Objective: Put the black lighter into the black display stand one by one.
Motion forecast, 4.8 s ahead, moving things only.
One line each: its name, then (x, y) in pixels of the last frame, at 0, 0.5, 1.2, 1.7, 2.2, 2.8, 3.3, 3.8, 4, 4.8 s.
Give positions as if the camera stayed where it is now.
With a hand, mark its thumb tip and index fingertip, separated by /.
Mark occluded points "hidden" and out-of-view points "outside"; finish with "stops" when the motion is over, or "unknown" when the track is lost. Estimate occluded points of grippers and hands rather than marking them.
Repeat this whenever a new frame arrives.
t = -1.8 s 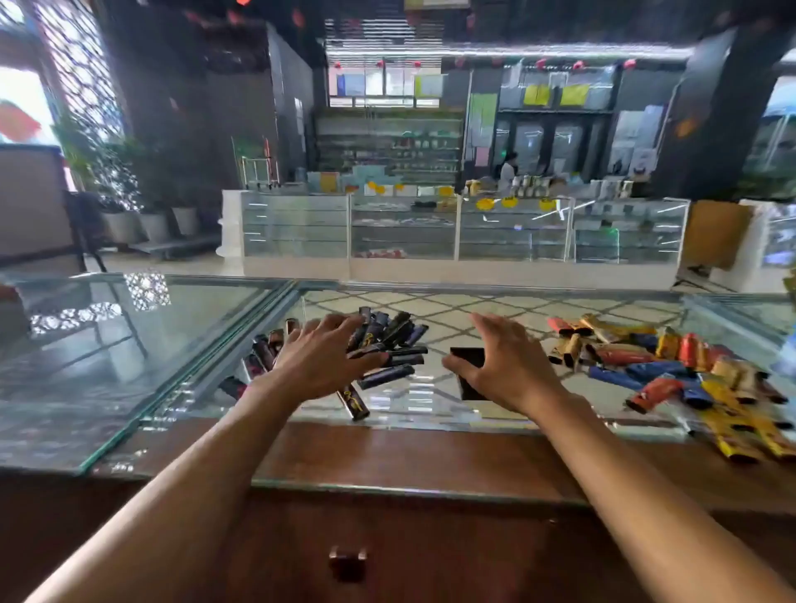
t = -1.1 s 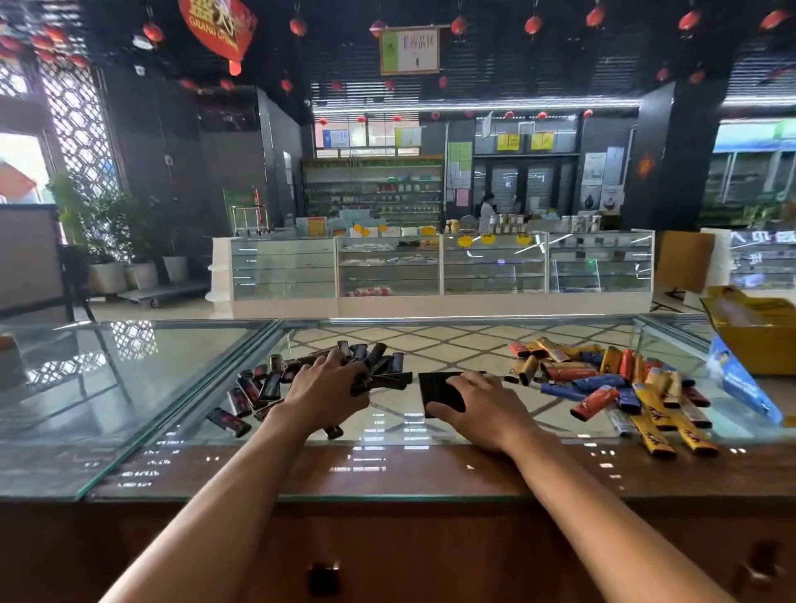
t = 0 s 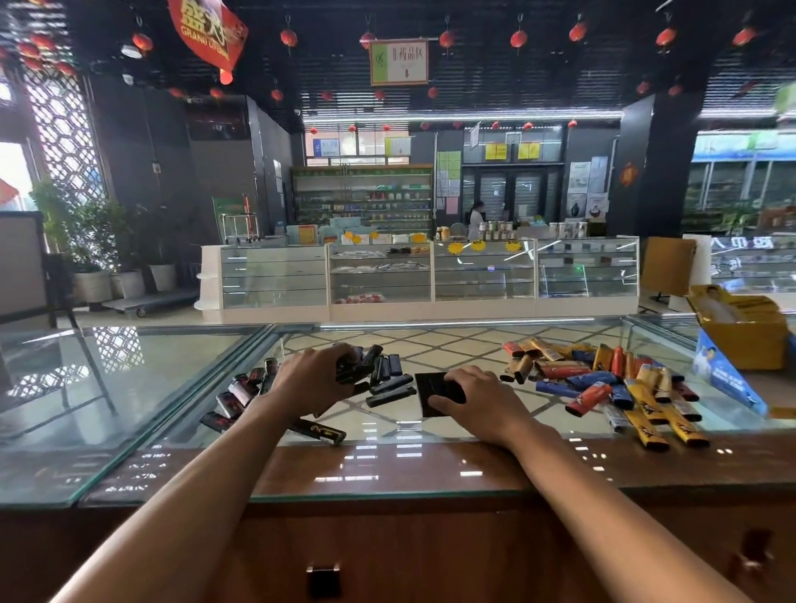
bunch of black lighters: (354, 367) (371, 341) (377, 346) (376, 350) (376, 348) (380, 351) (379, 354) stops
black lighter with red print: hidden (396, 332) (398, 329) (399, 334) (401, 334) (426, 315) (446, 341) (440, 358) stops
left hand: (358, 389)/(361, 358) (381, 343)/(380, 322) (391, 347)/(389, 327) (393, 352)/(391, 329) (394, 352)/(392, 327) (399, 356)/(398, 332) (395, 353)/(390, 333) (394, 353)/(391, 333) (395, 353)/(393, 332) (394, 358)/(401, 328)
right hand: (431, 395)/(446, 375) (422, 337)/(421, 332) (435, 334)/(431, 323) (424, 341)/(420, 333) (420, 335)/(417, 321) (448, 311)/(442, 299) (441, 321)/(452, 323) (434, 338)/(436, 330) (431, 340)/(432, 332) (430, 322)/(423, 313)

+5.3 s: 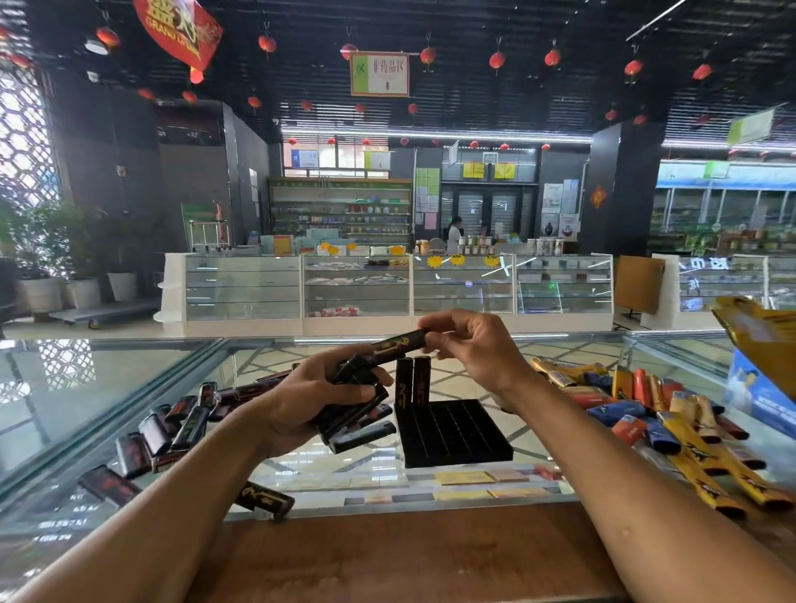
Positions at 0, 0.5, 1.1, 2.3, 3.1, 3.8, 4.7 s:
bunch of black lighters: (352, 390) (340, 379) (336, 378) (349, 359) (342, 372) (353, 385) (352, 382)
black lighter with gold print: (398, 344) (414, 353) (405, 383) (401, 390) stops
black lighter: hidden hidden hidden (372, 380) (438, 374) stops
black lighter with gold print: hidden (354, 352) (347, 351) (358, 327) (366, 346) (390, 361) (433, 376)
left hand: (370, 396)/(387, 353) (356, 381)/(360, 372) (353, 376)/(352, 371) (371, 353)/(372, 336) (360, 345)/(357, 369) (371, 358)/(384, 380) (374, 377)/(383, 375)
right hand: (428, 339)/(421, 324) (432, 330)/(426, 314) (402, 357)/(404, 339) (388, 361)/(385, 341) (446, 353)/(438, 348) (436, 341)/(428, 333) (426, 336)/(449, 344)

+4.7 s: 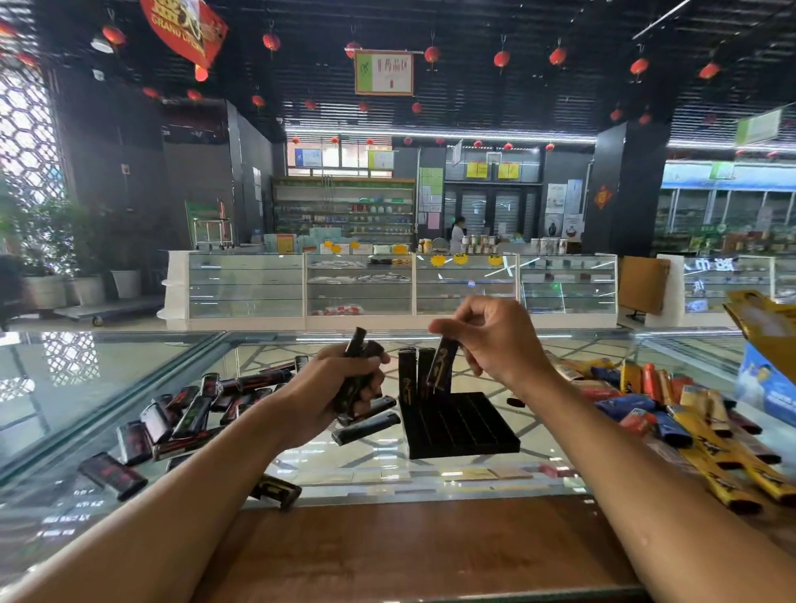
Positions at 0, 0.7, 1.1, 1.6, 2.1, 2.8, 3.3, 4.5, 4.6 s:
bunch of black lighters: (356, 372) (347, 361) (351, 364) (348, 359) (351, 350) (359, 349) (371, 349) hidden hidden
black lighter with gold print: (439, 366) (407, 381) (408, 382) (407, 384) (407, 384) (407, 384) (407, 384) hidden hidden
black lighter: hidden (360, 345) (380, 349) (439, 328) (461, 367) stops
black lighter with gold print: hidden hidden hidden hidden (361, 347) (377, 344) (395, 340) (408, 385) (408, 385)
black lighter with gold print: hidden hidden hidden hidden (339, 339) (342, 341) (350, 341) (370, 352) (370, 350)
left hand: (379, 367)/(388, 366) (357, 358)/(371, 352) (373, 360)/(374, 360) (367, 355)/(387, 350) (366, 350)/(380, 352) (373, 355)/(383, 349) (379, 367)/(394, 355) (367, 372)/(378, 353) (366, 374)/(377, 356)
right hand: (432, 325)/(455, 334) (401, 360)/(409, 347) (403, 360)/(413, 350) (459, 306)/(451, 302) (466, 343)/(460, 339) (466, 346)/(459, 342) (446, 323)/(438, 312) (408, 370)/(410, 351) (409, 369)/(414, 352)

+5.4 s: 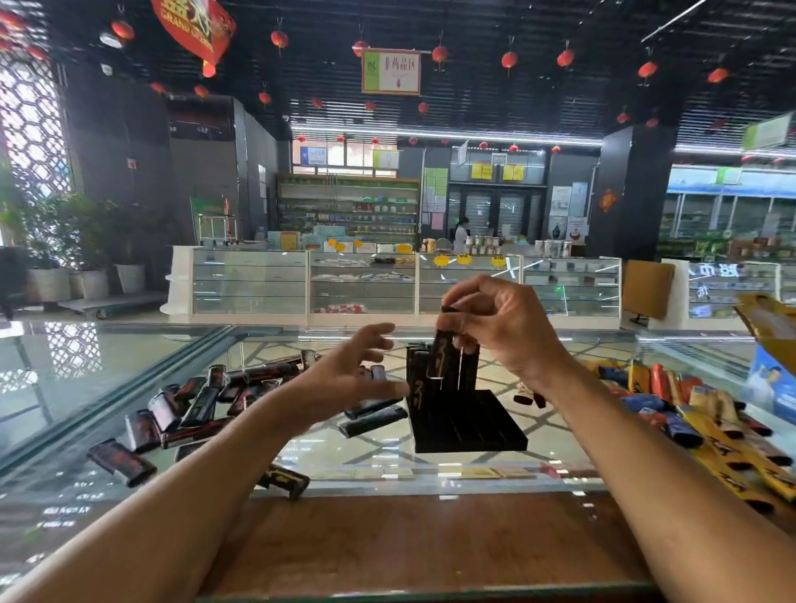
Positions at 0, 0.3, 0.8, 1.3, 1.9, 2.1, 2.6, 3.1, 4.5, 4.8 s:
black lighter with gold print: (442, 347) (424, 374) (415, 386) (419, 389) (419, 389) (419, 389) (419, 389) (419, 389) hidden hidden
black lighter: hidden hidden hidden hidden hidden hidden hidden hidden (435, 344) (488, 327)
left hand: (408, 392)/(402, 332) (428, 459)/(413, 360) (427, 455)/(420, 371) (402, 411)/(391, 365) (386, 426)/(373, 383) (385, 427)/(374, 383) (376, 416)/(371, 389) (373, 401)/(381, 378) (377, 393)/(382, 386) (380, 390)/(372, 391)
right hand: (442, 323)/(447, 308) (425, 358)/(426, 343) (418, 365)/(419, 350) (445, 357)/(447, 325) (440, 452)/(448, 398) (438, 453)/(447, 398) (440, 451)/(445, 399) (441, 450)/(445, 398) (465, 325)/(452, 314) (509, 301)/(505, 293)

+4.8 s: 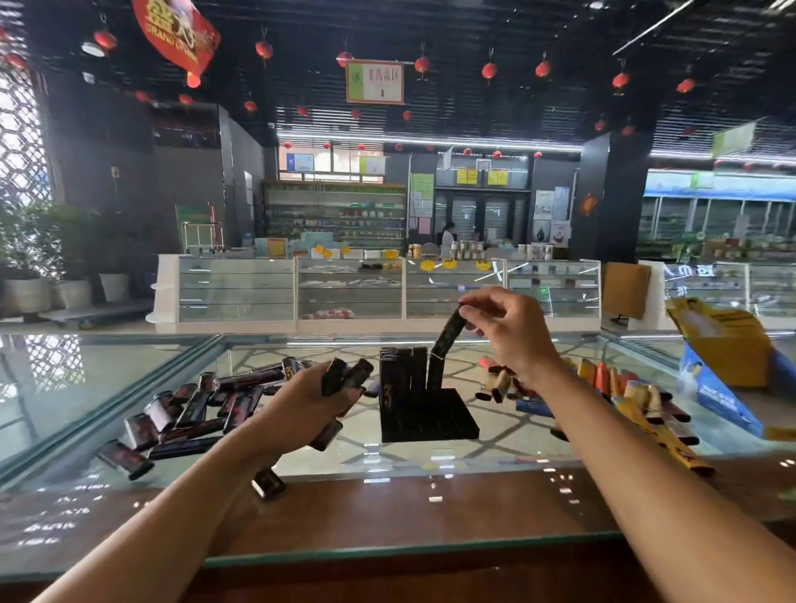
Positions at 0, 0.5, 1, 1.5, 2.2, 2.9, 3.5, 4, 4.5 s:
bunch of black lighters: (338, 389) (341, 395) (341, 394) (346, 401) (347, 400) (347, 390) (325, 380) (342, 380) (349, 380)
black lighter: (448, 333) (439, 369) (437, 370) (436, 371) hidden hidden hidden hidden hidden
black lighter: (356, 375) (365, 380) (376, 373) (461, 349) (436, 373) hidden hidden hidden hidden
black lighter with red print: hidden hidden hidden hidden (352, 412) (381, 379) (424, 343) (405, 370) hidden
black lighter: hidden hidden hidden hidden (341, 377) (346, 377) (325, 361) (349, 364) (369, 365)
left hand: (353, 390)/(346, 392) (360, 397)/(346, 399) (372, 393)/(362, 392) (365, 415)/(366, 397) (366, 402)/(365, 373) (366, 405)/(373, 395) (350, 361)/(347, 378) (350, 360)/(364, 370) (359, 393)/(362, 382)
right hand: (465, 311)/(462, 304) (441, 353)/(437, 343) (410, 358)/(406, 351) (473, 319)/(467, 317) (441, 358)/(438, 346) (418, 363)/(410, 345) (442, 323)/(440, 316) (402, 355)/(402, 340) (409, 340)/(399, 326)

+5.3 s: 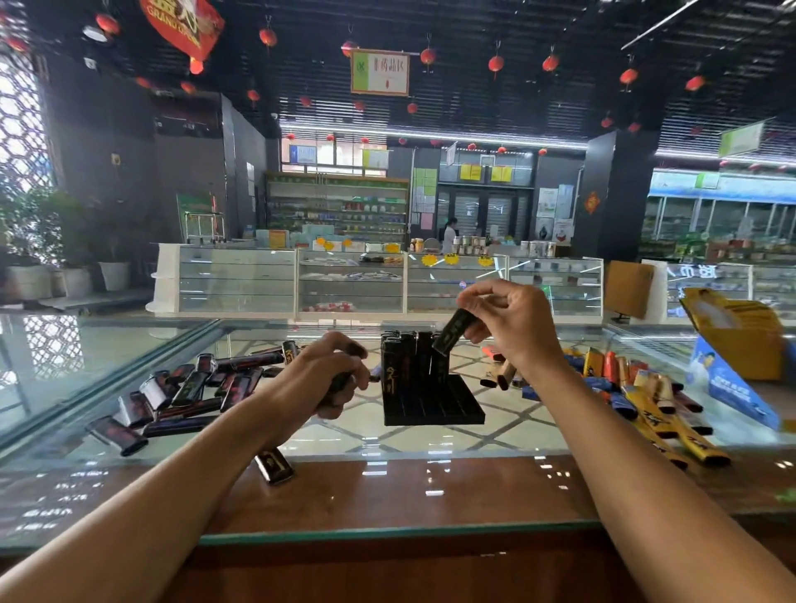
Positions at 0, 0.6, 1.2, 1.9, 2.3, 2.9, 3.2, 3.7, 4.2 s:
black lighter: (453, 332) (447, 350) (445, 357) (442, 358) (442, 361) hidden hidden hidden hidden
black lighter: (336, 384) (356, 340) (360, 349) (370, 347) (393, 343) (456, 357) (445, 362) hidden hidden
left hand: (352, 363)/(360, 361) (355, 342)/(369, 328) (354, 366)/(369, 350) (358, 372)/(378, 348) (376, 364)/(379, 342) (420, 423)/(397, 324) (409, 425)/(403, 330) (395, 399)/(377, 322) (205, 449)/(216, 381)
right hand: (461, 301)/(462, 295) (448, 341)/(449, 327) (446, 350)/(443, 331) (443, 345)/(439, 330) (427, 321)/(424, 309) (457, 342)/(452, 327) (445, 355)/(441, 338) (450, 352)/(448, 325) (322, 444)/(330, 392)

